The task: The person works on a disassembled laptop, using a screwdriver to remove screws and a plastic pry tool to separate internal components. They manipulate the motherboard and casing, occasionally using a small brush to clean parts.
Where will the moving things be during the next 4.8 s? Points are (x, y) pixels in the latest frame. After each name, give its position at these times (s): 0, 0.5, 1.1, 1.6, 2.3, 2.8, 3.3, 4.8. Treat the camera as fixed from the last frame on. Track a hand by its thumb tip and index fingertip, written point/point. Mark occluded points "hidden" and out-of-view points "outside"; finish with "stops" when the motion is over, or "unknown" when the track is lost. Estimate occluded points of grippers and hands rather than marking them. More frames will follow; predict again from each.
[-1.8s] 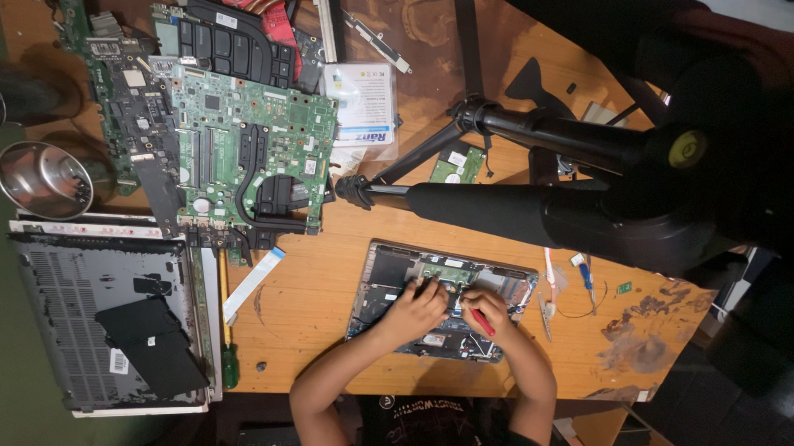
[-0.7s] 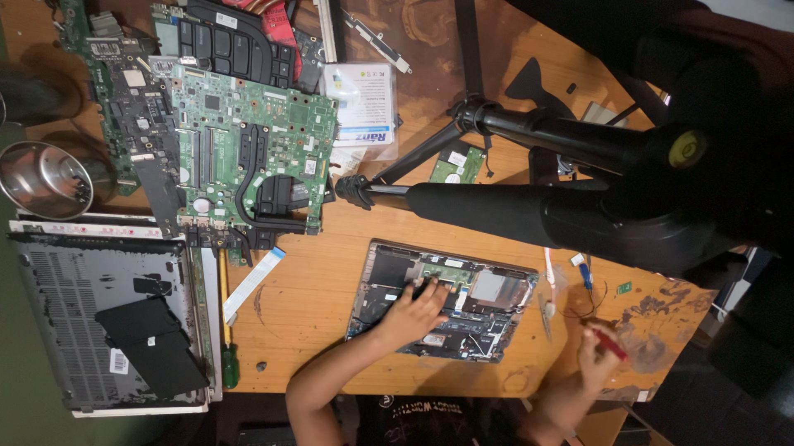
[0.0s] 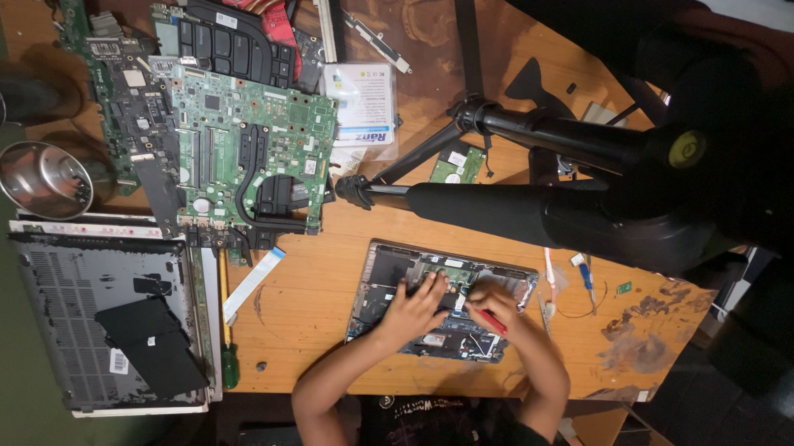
small red screwdriver: (489, 318) (486, 314) (485, 316) (484, 316) (484, 316) (484, 316) (484, 316) (583, 354)
left hand: (450, 313)/(445, 277) (451, 313)/(446, 276) (451, 314)/(446, 276) (452, 321)/(443, 286) (454, 333)/(436, 294) (460, 330)/(441, 291) stops
right hand: (476, 323)/(467, 309) (459, 305)/(468, 307) (461, 302)/(470, 304) (460, 306)/(466, 302) (461, 305)/(465, 301) (455, 305)/(469, 304) (454, 304)/(467, 304) (562, 329)/(563, 329)

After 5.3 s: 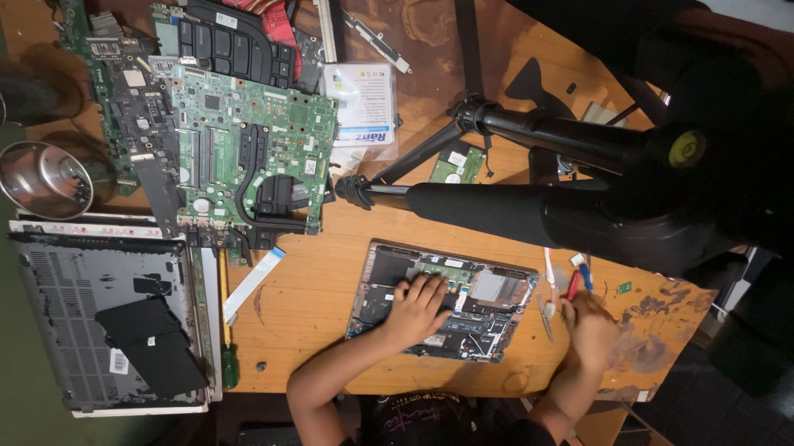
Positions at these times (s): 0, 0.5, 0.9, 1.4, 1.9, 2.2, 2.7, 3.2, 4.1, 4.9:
small blue screwdriver: (587, 280) (587, 280) (587, 280) (587, 280) (587, 280) (587, 280) (586, 275) (559, 364) (475, 328) (475, 329)
right hand: (567, 304)/(576, 311) (584, 307)/(593, 315) (586, 303)/(592, 308) (598, 299)/(604, 303) (607, 299)/(612, 297) (614, 303)/(614, 295) (583, 285)/(592, 284) (521, 339)/(526, 333) (461, 322)/(466, 312) (464, 323)/(469, 313)

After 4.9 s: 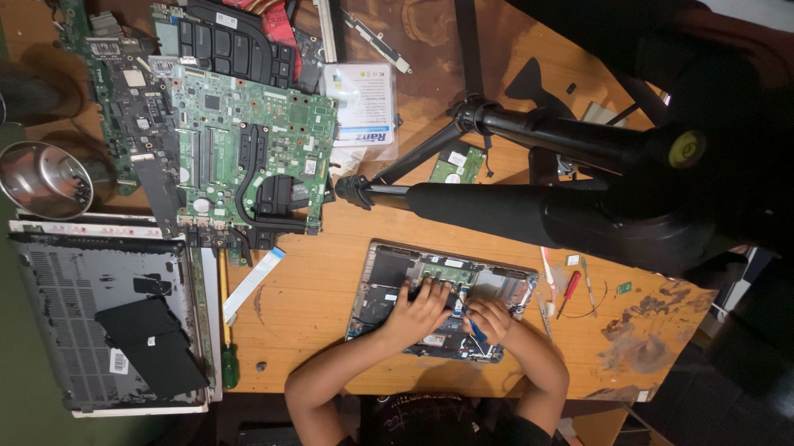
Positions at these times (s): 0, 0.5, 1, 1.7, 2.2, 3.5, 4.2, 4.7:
left hand: (451, 314)/(443, 285) (452, 315)/(440, 293) (452, 313)/(439, 294) (449, 316)/(442, 287) (450, 318)/(439, 295) (444, 315)/(431, 304) (448, 318)/(447, 290) (446, 317)/(436, 303)

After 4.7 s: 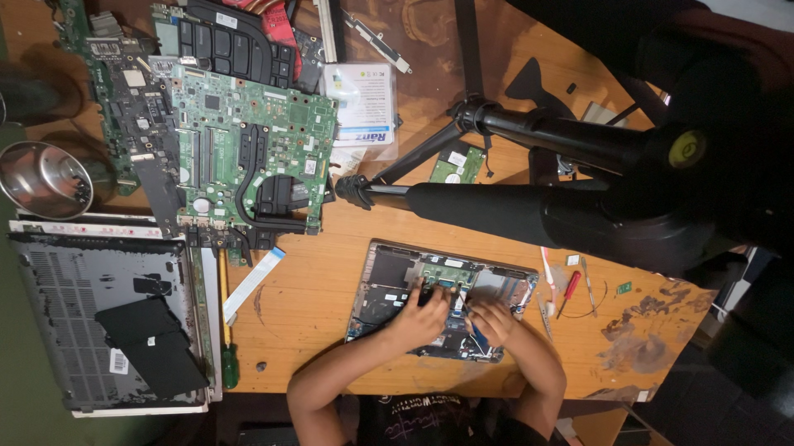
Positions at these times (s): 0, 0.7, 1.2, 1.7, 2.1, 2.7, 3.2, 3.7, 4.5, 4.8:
opened laptop with exposed motherboard: (443, 301) (443, 301) (443, 301) (443, 301) (443, 301) (443, 301) (442, 305) (440, 307) (440, 307) (434, 285)
small blue screwdriver: (478, 333) (578, 368) (599, 389) (605, 398) (624, 372) (595, 351) (609, 353) (602, 354) (583, 304) (584, 301)
left hand: (446, 316)/(436, 303) (436, 314)/(427, 304) (451, 316)/(441, 292) (452, 323)/(441, 289) (453, 323)/(441, 290) (451, 323)/(442, 292) (454, 334)/(436, 302) (443, 317)/(448, 296) (453, 334)/(455, 288) (449, 308)/(441, 259)
right hand: (466, 322)/(466, 313) (559, 363)/(560, 353) (582, 378)/(585, 370) (586, 387)/(590, 377) (609, 348)/(620, 350) (579, 333)/(593, 339) (606, 307)/(616, 306) (590, 303)/(598, 300) (579, 310)/(586, 306) (582, 308)/(590, 306)

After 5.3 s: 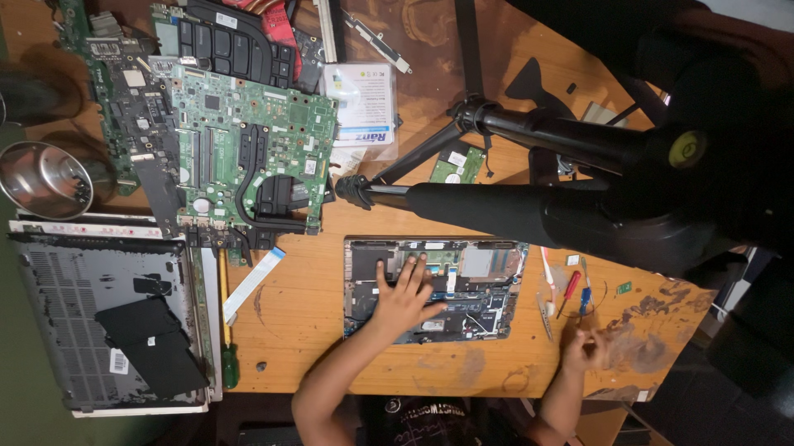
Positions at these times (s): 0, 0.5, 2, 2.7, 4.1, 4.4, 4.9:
thin metal pry tool: (588, 282) (588, 282) (588, 282) (588, 282) (535, 354) (480, 378) (455, 354)
left hand: (446, 306)/(422, 287) (441, 301)/(428, 276) (441, 321)/(431, 282) (441, 319)/(430, 283) (442, 318)/(430, 283) (438, 321)/(431, 287) (436, 312)/(431, 289)
right hand: (581, 331)/(588, 327) (542, 317)/(553, 321) (536, 321)/(548, 319) (617, 318)/(612, 319) (555, 395)/(560, 394) (497, 404)/(500, 397) (469, 383)/(471, 375)

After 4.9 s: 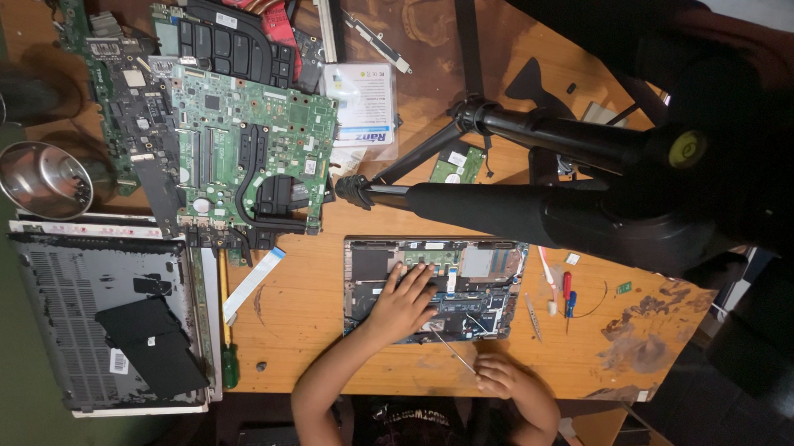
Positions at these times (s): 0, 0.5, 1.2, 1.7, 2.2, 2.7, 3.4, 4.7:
thin metal pry tool: (455, 354) (462, 353) (456, 355) (451, 350) (471, 343) (490, 356) (495, 353) (419, 339)
left hand: (436, 313)/(431, 290) (435, 311)/(431, 289) (435, 311)/(431, 289) (435, 311)/(430, 289) (424, 321)/(425, 294) (380, 326)/(374, 288) (351, 335)/(348, 286) (369, 319)/(357, 279)
right hand: (469, 384)/(472, 376) (472, 383)/(477, 374) (471, 388)/(474, 381) (466, 382)/(465, 376) (483, 372)/(486, 361) (491, 362)/(499, 362) (497, 373)/(493, 363) (433, 366)/(432, 354)

